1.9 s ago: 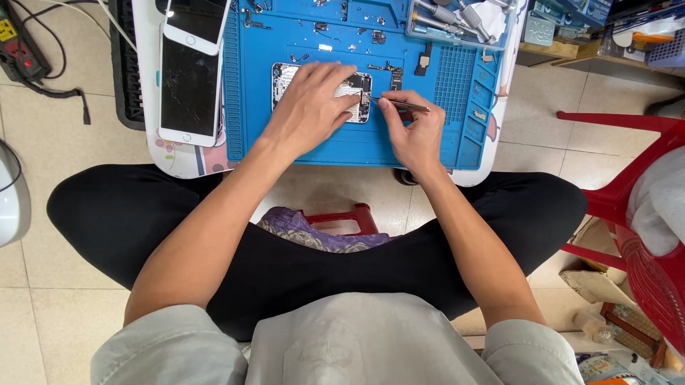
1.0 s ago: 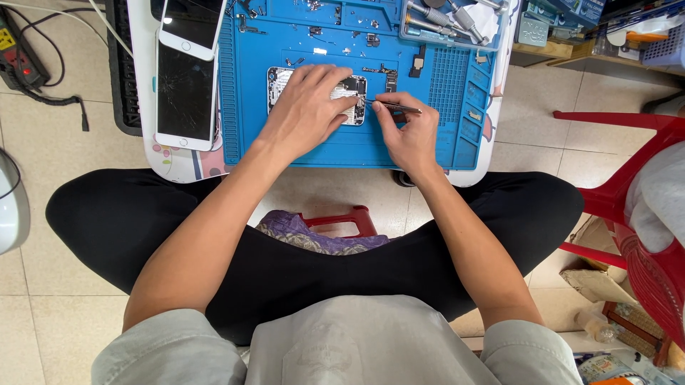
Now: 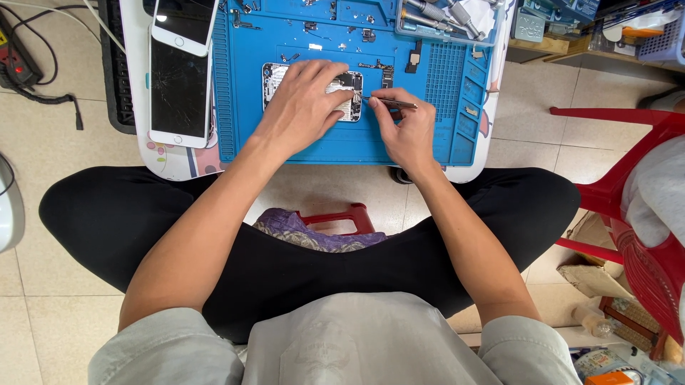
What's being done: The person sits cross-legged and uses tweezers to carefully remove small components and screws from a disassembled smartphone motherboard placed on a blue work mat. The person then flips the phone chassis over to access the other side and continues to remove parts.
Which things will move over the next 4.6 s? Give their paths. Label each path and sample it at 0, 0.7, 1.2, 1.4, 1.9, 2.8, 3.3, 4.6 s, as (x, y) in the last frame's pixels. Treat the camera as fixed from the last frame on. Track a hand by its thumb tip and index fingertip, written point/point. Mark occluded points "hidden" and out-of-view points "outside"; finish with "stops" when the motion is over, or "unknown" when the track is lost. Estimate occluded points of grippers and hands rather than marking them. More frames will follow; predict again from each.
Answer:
metal tweezers: (391, 102) (392, 103) (390, 102) (391, 102) (402, 99) (438, 109) (445, 97) (445, 97)
silver precision screwdriver: hidden hidden hidden hidden hidden hidden (466, 21) (392, 82)
right hand: (375, 99)/(371, 95) (375, 98)/(372, 96) (374, 98)/(372, 95) (375, 98)/(372, 95) (381, 94)/(381, 90) (444, 113)/(444, 105) (475, 19)/(484, 5) (376, 86)/(382, 81)

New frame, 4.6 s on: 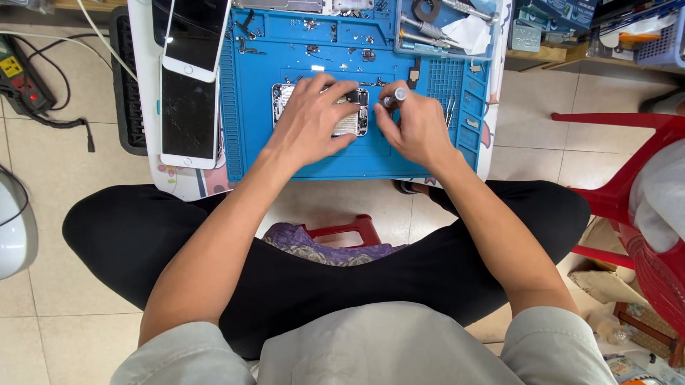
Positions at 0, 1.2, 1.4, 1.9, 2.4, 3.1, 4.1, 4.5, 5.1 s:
silver precision screwdriver: (394, 98) (392, 95) (389, 97) (385, 99) (361, 96) (360, 95) (368, 93) (360, 97) (442, 49)
right hand: (379, 103)/(384, 98) (375, 102)/(378, 96) (374, 103)/(378, 96) (370, 106)/(380, 78) (362, 91)/(359, 83) (364, 89)/(366, 86) (373, 88)/(366, 79) (369, 90)/(364, 88) (453, 37)/(444, 35)

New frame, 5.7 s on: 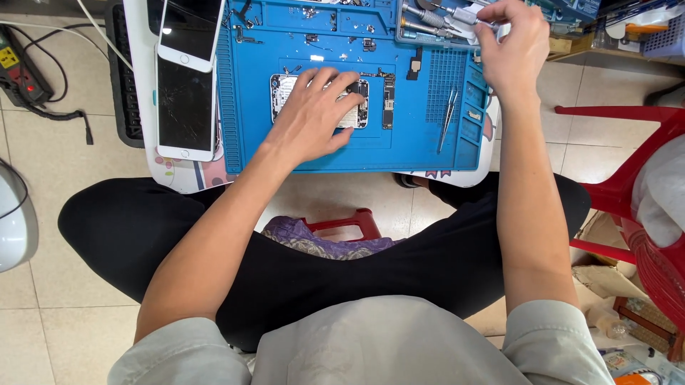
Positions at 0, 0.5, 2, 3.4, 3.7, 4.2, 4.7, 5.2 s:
metal tweezers: (447, 119) (447, 119) (387, 142) (356, 163) (355, 163) (355, 163) (357, 165) (355, 170)
right hand: (480, 22)/(480, 16) (464, 80)/(468, 87) (375, 142)/(376, 137) (341, 162)/(341, 158) (340, 163)/(340, 158) (339, 163)/(340, 158) (343, 165)/(343, 159) (340, 168)/(340, 165)

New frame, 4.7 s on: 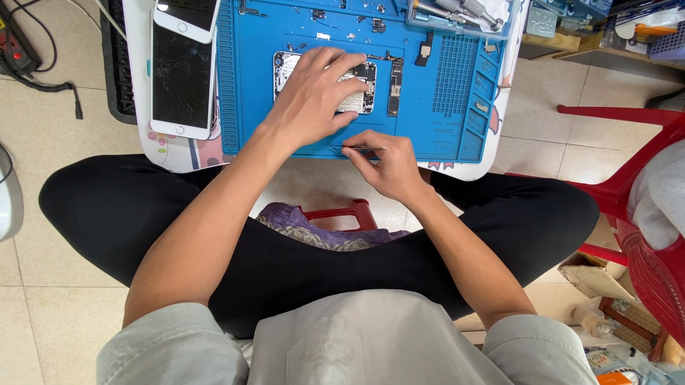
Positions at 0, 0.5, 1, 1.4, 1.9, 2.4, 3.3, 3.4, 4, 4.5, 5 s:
metal tweezers: (363, 148) (360, 153) (356, 159) (364, 155) (365, 155) (362, 156) (418, 101) stops
left hand: (355, 112)/(362, 88) (355, 112)/(363, 88) (356, 112)/(363, 89) (355, 111)/(363, 89) (355, 112)/(363, 88) (356, 112)/(363, 87) (368, 107)/(365, 98) (369, 104)/(366, 98) (371, 101)/(367, 100) (371, 100)/(370, 103) (371, 104)/(369, 105)
right hand: (344, 151)/(345, 144) (342, 154)/(342, 151) (338, 158)/(338, 156) (344, 154)/(343, 153) (347, 158)/(348, 155) (345, 157)/(346, 156) (399, 98)/(393, 102) stops

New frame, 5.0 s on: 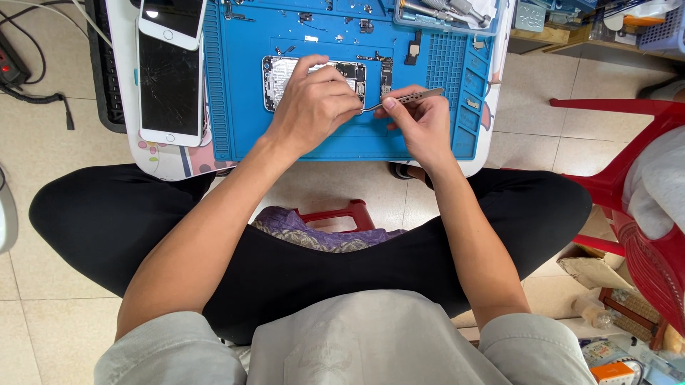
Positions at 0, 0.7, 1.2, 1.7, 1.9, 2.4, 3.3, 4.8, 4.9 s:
metal tweezers: (407, 98) (409, 95) (409, 94) (409, 91) (400, 97) (396, 99) (422, 92) (449, 92) (449, 92)
left hand: (361, 106)/(359, 106) (365, 105)/(361, 102) (365, 109)/(361, 105) (358, 107)/(358, 85) (357, 105)/(354, 83) (356, 104)/(355, 84) (357, 104)/(357, 98) stops
right hand: (386, 98)/(380, 102) (389, 95)/(386, 98) (392, 95)/(386, 96) (394, 88)/(388, 97) (384, 94)/(380, 91) (382, 95)/(379, 91) (403, 88)/(400, 86) (465, 4)/outside (463, 9)/outside

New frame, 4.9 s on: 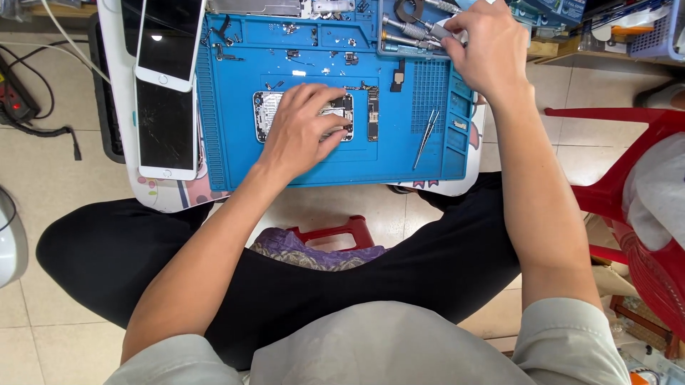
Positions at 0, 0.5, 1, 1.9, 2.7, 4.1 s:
silver precision screwdriver: (447, 35) (443, 76) (384, 115) (375, 114) (370, 119) (345, 111)
right hand: (446, 37)/(451, 26) (434, 79)/(432, 70) (368, 125)/(372, 116) (361, 124)/(362, 115) (355, 124)/(360, 119) (357, 108)/(347, 104)

